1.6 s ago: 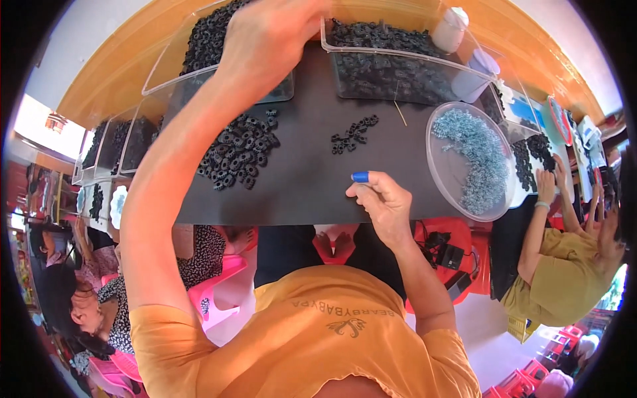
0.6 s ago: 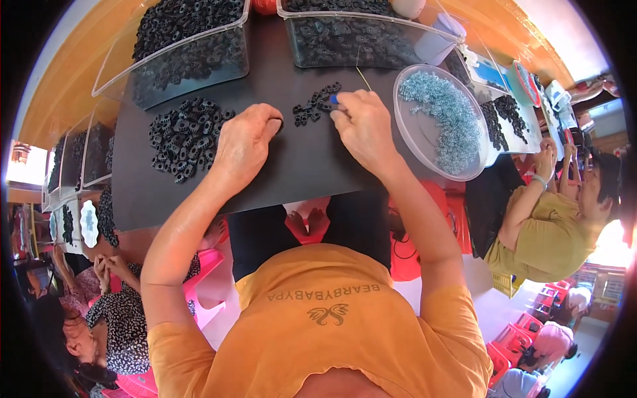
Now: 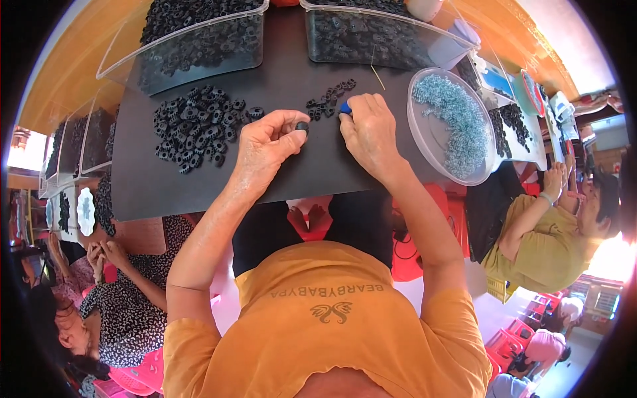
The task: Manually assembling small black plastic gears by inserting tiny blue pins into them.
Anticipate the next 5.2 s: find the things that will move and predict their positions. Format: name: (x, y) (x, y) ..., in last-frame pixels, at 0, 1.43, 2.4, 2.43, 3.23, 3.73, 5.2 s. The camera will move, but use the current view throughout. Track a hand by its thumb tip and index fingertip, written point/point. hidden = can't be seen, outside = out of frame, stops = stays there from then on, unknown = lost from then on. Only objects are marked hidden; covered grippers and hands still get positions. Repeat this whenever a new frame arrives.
black oval plastic housing: (302, 127) (312, 140) (311, 141) (312, 141) (311, 141) (316, 144) (315, 145)
tiny light-blue spring: hidden hidden hidden hidden (393, 112) (307, 125) (307, 125)
left hand: (304, 136)/(306, 124) (316, 147)/(316, 137) (317, 147)/(315, 136) (316, 147)/(315, 136) (316, 150)/(315, 139) (321, 151)/(320, 142) (316, 154)/(317, 144)
right hand: (347, 118)/(350, 111) (428, 119)/(426, 113) (433, 118)/(437, 117) (433, 117)/(437, 118) (405, 111)/(404, 114) (392, 111)/(397, 113) (412, 114)/(417, 110)

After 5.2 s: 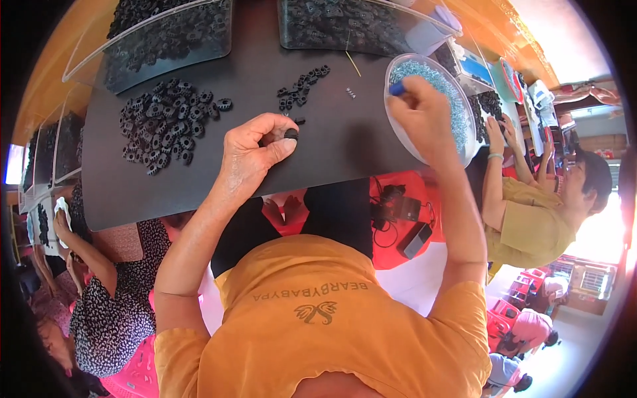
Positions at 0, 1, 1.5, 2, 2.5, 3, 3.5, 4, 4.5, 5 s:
black oval plastic housing: (291, 134) (291, 135) (295, 134) (293, 132) (284, 132) (290, 137) (285, 134) (287, 137) (285, 138) (279, 147)
left hand: (292, 144)/(292, 133) (292, 144)/(293, 133) (298, 144)/(296, 132) (296, 143)/(295, 132) (291, 137)/(291, 123) (282, 136)/(283, 128) (273, 131)/(280, 127) (276, 135)/(280, 127) (276, 134)/(280, 129) (279, 149)/(282, 141)
right hand: (393, 101)/(397, 97) (368, 87)/(370, 84) (366, 86)/(366, 84) (357, 108)/(354, 106) (331, 115)/(323, 107) (304, 130)/(296, 124) (300, 126)/(297, 117) (300, 137)/(304, 128) (296, 144)/(301, 138) (290, 155)/(291, 143)

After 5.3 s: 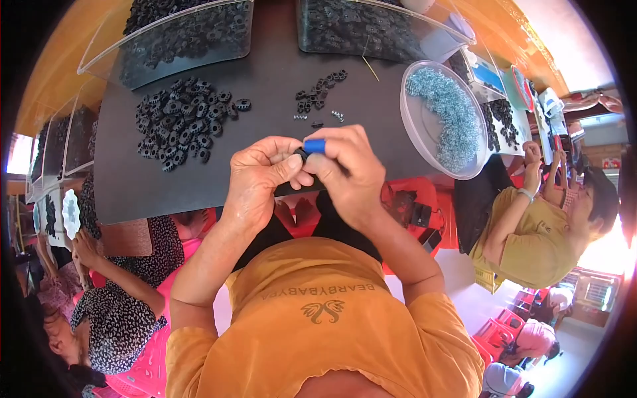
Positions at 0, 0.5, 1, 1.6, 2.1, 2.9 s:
black oval plastic housing: (301, 154) (292, 143) stops
small black plastic insert: (342, 75) (343, 73) (353, 83) (351, 88) (347, 89) (341, 92)
right hand: (318, 155)/(320, 144) (348, 77)/(348, 69) (360, 92)/(365, 85) (357, 89)/(362, 84) (359, 95)/(364, 91) (348, 96)/(356, 89)

